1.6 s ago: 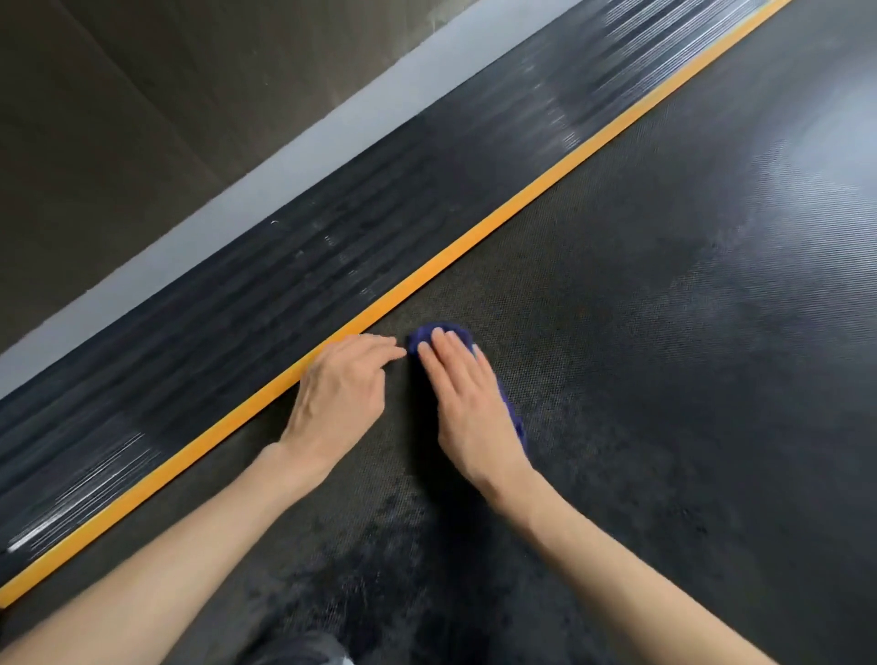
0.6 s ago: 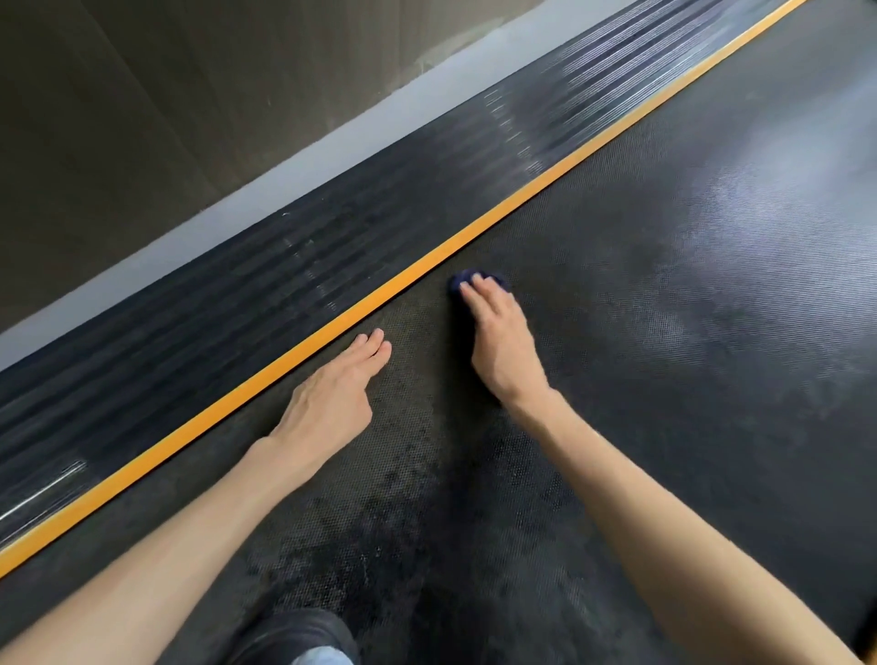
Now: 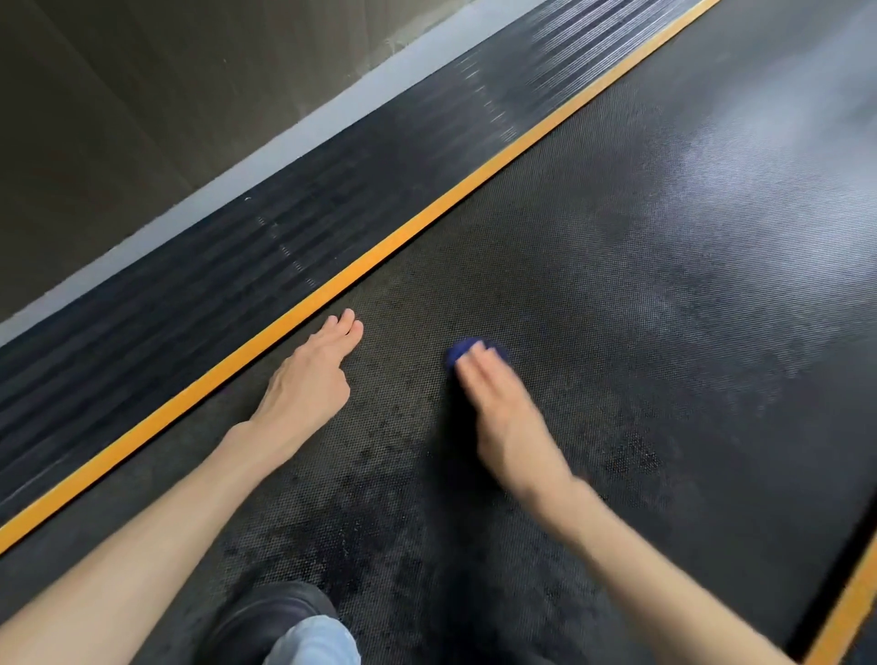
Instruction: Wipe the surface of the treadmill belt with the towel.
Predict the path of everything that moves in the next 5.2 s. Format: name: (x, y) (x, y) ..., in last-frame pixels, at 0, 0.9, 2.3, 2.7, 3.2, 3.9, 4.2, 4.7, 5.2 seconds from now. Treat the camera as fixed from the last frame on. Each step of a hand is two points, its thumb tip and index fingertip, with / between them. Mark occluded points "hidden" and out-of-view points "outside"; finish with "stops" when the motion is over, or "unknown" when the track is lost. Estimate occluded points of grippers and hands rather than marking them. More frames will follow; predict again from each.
dark blue towel: (467, 352) (450, 335) (460, 242) (483, 255) (457, 322) (423, 280) (404, 317) (511, 224) (389, 276)
left hand: (322, 363)/(355, 308) (315, 372)/(354, 311) (287, 388)/(320, 336) (292, 382)/(321, 335) (309, 366)/(322, 340) (315, 376)/(323, 331) (320, 376)/(324, 331) (310, 375)/(322, 328) (305, 379)/(321, 329)
right hand: (484, 409)/(464, 359) (482, 380)/(458, 339) (471, 279)/(462, 244) (495, 287)/(499, 249) (519, 294)/(521, 241) (441, 338)/(415, 279) (402, 347)/(395, 312) (525, 255)/(518, 231) (420, 302)/(398, 283)

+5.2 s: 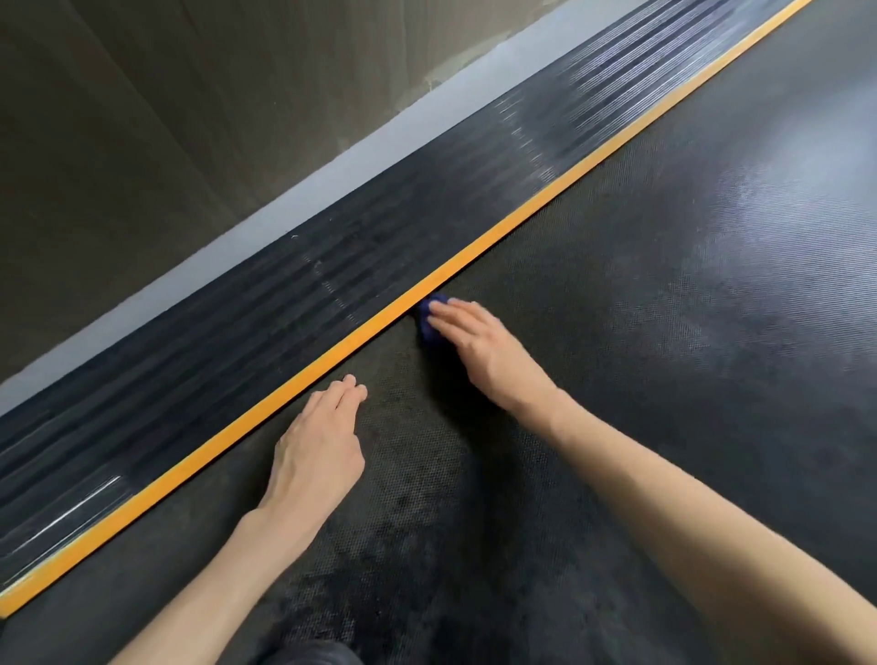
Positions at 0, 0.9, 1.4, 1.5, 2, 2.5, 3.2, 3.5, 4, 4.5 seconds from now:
dark blue towel: (432, 315) (606, 338) (701, 357) (665, 368) (864, 516) (851, 519) (843, 478) (593, 466) (582, 481) (707, 526)
left hand: (345, 420)/(362, 368) (389, 435)/(417, 383) (428, 440)/(465, 406) (444, 436)/(484, 402) (537, 426)/(586, 400) (532, 447)/(592, 421) (499, 419)/(547, 382) (494, 418)/(539, 386) (505, 431)/(542, 392) (561, 467)/(618, 417)
right hand: (462, 341)/(438, 321) (605, 396)/(604, 350) (691, 404)/(688, 365) (653, 417)/(655, 378) (846, 564)/(853, 524) (840, 571)/(842, 530) (823, 514)/(836, 482) (605, 528)/(585, 475) (585, 547)/(562, 489) (704, 590)/(694, 535)

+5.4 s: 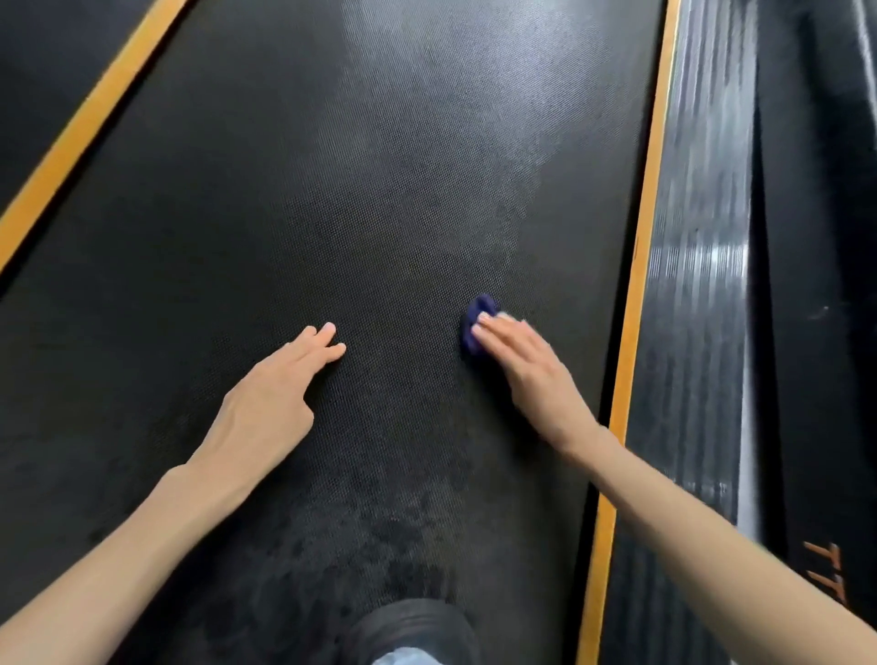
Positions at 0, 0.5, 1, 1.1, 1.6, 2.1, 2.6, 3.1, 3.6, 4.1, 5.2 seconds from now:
dark blue towel: (478, 322) (362, 321) (474, 454) (462, 507) (448, 363) (534, 283) (244, 510) (133, 424) (138, 274) (27, 348) (42, 342)
left hand: (274, 393)/(339, 335) (267, 401)/(334, 335) (268, 407)/(323, 350) (261, 411)/(316, 351) (226, 424)/(283, 356) (197, 441)/(255, 370) (170, 439)/(225, 364) outside/(12, 418) outside outside outside
right hand: (505, 350)/(485, 324) (396, 361)/(370, 333) (506, 513)/(474, 463) (496, 551)/(457, 517) (475, 410)/(446, 374) (541, 326)/(534, 291) (294, 536)/(246, 517) (182, 489)/(135, 447) (172, 340)/(135, 278) (130, 375)/(34, 346) (75, 386)/(32, 331)

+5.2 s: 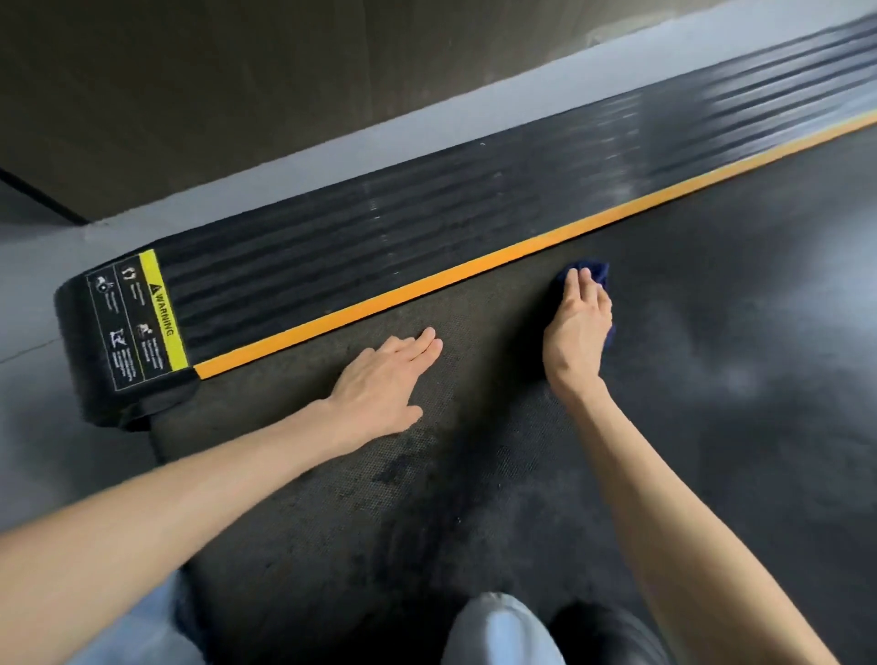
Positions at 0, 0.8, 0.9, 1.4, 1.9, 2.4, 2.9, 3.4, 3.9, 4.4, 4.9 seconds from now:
dark blue towel: (586, 277) (536, 646) outside (586, 554) (601, 525) (378, 494) (465, 435) (536, 372) (699, 500) (608, 397) (547, 315)
left hand: (421, 403)/(443, 330) (278, 491)/(337, 449) (289, 502)/(349, 452) (373, 427)/(401, 402) (448, 391)/(465, 379) (411, 397)/(459, 388) (413, 404)/(444, 399) (429, 400)/(443, 386) (429, 414)/(442, 398) (409, 436)/(448, 400) (408, 431)/(453, 396)
right hand: (574, 310)/(583, 267) outside/(549, 631) outside/(580, 659) (568, 591)/(589, 546) (589, 544)/(615, 516) (383, 536)/(377, 497) (474, 469)/(471, 429) (525, 394)/(530, 362) (677, 508)/(695, 484) (605, 425)/(613, 390) (553, 335)/(556, 301)

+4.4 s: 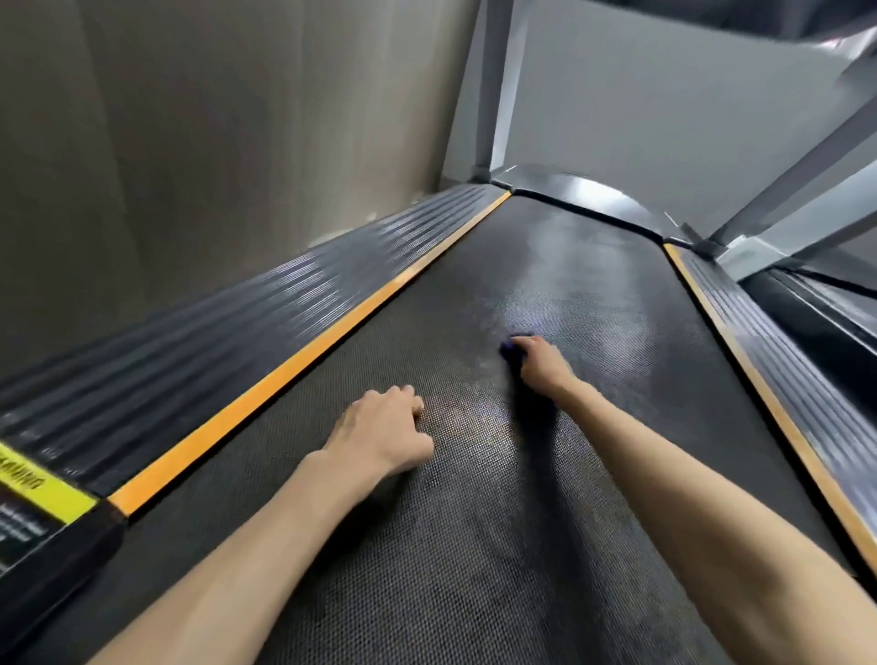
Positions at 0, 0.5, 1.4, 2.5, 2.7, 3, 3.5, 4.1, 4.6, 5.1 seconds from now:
dark blue towel: (511, 347) (435, 325) (458, 356) (654, 430) (683, 412) (669, 510) (720, 496) (718, 445) (688, 560) (618, 608)
left hand: (420, 439)/(424, 397) (416, 435)/(426, 390) (435, 399)/(421, 400) (551, 440)/(555, 434) (553, 440)/(554, 433) (554, 439)/(554, 430) (556, 446)/(562, 437) (557, 457)/(562, 437) (556, 467)/(565, 457) (528, 479)/(543, 455)
right hand: (526, 361)/(509, 345) (450, 331)/(433, 315) (477, 382)/(453, 362) (686, 454)/(650, 434) (706, 426)/(675, 400) (710, 556)/(662, 535) (762, 544)/(708, 505) (735, 462)/(714, 443) (729, 596)/(686, 565) (677, 657)/(619, 620)

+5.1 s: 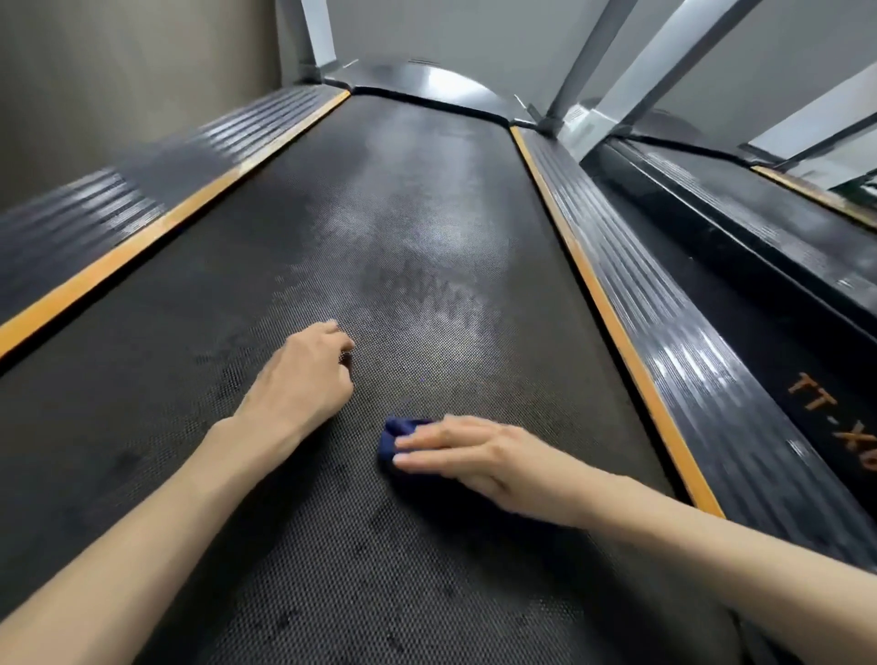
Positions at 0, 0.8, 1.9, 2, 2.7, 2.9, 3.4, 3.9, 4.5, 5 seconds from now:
dark blue towel: (399, 439) (451, 296) (364, 289) (341, 286) (88, 357) (185, 272) (177, 266) (219, 247) (100, 307) (28, 364)
left hand: (332, 362)/(352, 340) (287, 366)/(312, 342) (233, 344)/(265, 329) (190, 357)/(222, 339) (17, 398)/(59, 361) (1, 409)/(50, 366) outside/(50, 362) (22, 393)/(33, 401) (13, 398)/(46, 365) outside
right hand: (443, 458)/(403, 448) (460, 301)/(442, 292) (375, 304)/(354, 285) (353, 310)/(328, 283) (150, 390)/(73, 383) (220, 284)/(176, 267) (212, 277)/(174, 261) (251, 260)/(217, 239) (151, 331)/(92, 318) (88, 400)/(4, 373)

